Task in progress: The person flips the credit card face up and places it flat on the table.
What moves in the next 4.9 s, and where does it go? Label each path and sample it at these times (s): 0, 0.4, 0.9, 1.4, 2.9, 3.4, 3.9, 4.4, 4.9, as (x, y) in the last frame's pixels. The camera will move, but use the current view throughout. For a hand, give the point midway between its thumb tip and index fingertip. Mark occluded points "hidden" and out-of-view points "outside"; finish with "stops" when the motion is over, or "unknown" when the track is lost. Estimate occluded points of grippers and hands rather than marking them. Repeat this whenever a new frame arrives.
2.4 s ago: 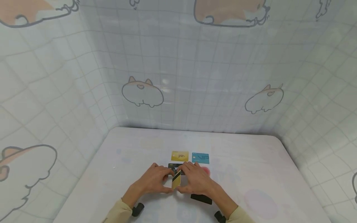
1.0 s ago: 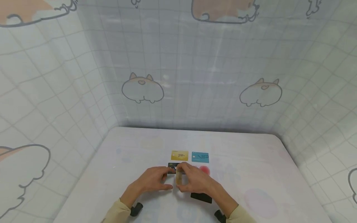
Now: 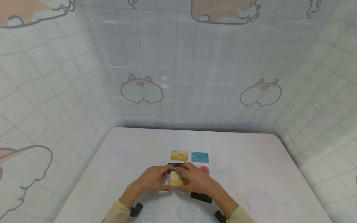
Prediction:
right hand: (171, 182) (172, 180) (174, 181) (175, 182) (177, 179) (176, 180) (176, 182) (176, 182) (185, 178)

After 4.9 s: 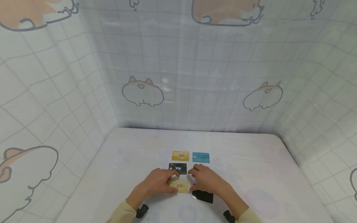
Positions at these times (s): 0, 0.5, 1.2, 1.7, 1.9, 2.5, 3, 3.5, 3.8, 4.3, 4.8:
plain black credit card: (203, 196) (203, 196) (203, 194) (201, 190) (201, 189) (201, 189) (201, 191) (201, 187) (202, 182) stops
left hand: (173, 186) (188, 191) (191, 193) (190, 191) (190, 192) (191, 191) (191, 193) (189, 189) (188, 185) (188, 186) (190, 187)
right hand: (184, 185) (199, 187) (202, 197) (201, 193) (202, 192) (202, 192) (201, 195) (200, 191) (200, 184) (197, 180) (195, 182)

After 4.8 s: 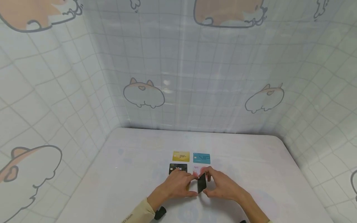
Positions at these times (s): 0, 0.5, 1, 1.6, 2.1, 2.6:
plain black credit card: (202, 183) (205, 184) (205, 188) (203, 194) (202, 197) (202, 198)
left hand: (193, 189) (193, 189) (191, 191) (190, 196) (189, 198) (189, 199)
right hand: (197, 184) (198, 186) (196, 191) (194, 198) (195, 202) (195, 203)

